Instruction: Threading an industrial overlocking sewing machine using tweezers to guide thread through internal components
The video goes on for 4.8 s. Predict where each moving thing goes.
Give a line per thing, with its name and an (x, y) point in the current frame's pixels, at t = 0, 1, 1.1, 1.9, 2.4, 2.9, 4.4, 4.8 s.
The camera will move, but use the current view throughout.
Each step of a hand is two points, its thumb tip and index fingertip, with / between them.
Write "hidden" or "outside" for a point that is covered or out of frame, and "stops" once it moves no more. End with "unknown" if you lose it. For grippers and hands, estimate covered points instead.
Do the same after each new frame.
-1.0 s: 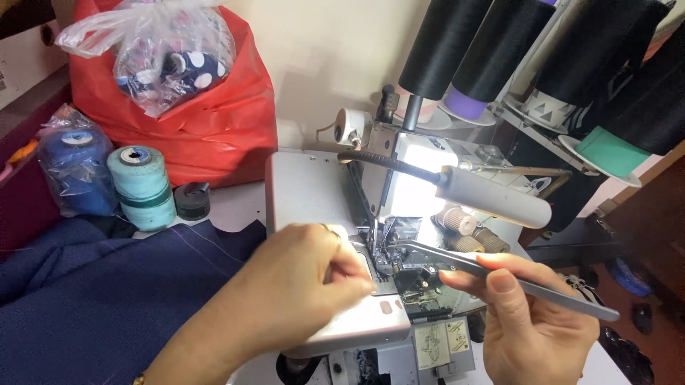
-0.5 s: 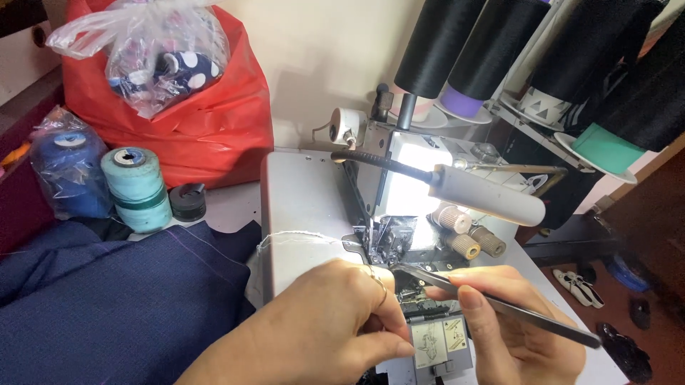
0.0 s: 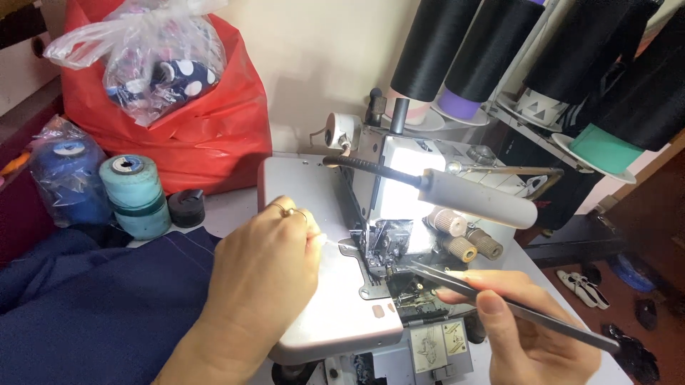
metal tweezers: (510, 305) (462, 307) (471, 311) (480, 322) (482, 309) (449, 294) (449, 287) (484, 292)
white thread strands: (327, 241) (320, 232) (319, 231) (318, 231) (318, 232) (318, 231) (314, 232) (315, 239)
left hand: (309, 238)/(301, 254) (289, 221)/(285, 228) (289, 220)/(284, 228) (288, 220)/(286, 226) (286, 218)/(283, 227) (284, 221)/(282, 229) (281, 222)/(278, 226) (270, 228)/(267, 234)
right hand: (480, 290)/(469, 277) (431, 290)/(417, 281) (438, 290)/(428, 283) (470, 316)/(453, 320) (453, 294)/(443, 275) (427, 284)/(412, 269) (427, 274)/(417, 262) (457, 277)/(447, 264)

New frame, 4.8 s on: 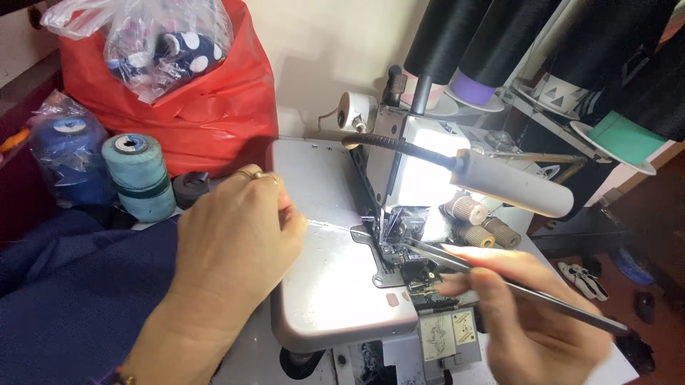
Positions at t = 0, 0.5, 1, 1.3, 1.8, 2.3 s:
metal tweezers: (514, 286) (639, 336) (558, 340) (557, 324) (566, 329) (566, 329)
white thread strands: (327, 226) (340, 230) (340, 239) stops
left hand: (280, 214)/(276, 220) (331, 235)/(324, 208) (319, 233)/(310, 234) (320, 234)/(311, 236) stops
right hand: (480, 268)/(468, 255) (623, 321)/(613, 310) (537, 343)/(524, 327) (528, 344)/(521, 313) (485, 381)/(494, 359) (479, 363)/(488, 356)

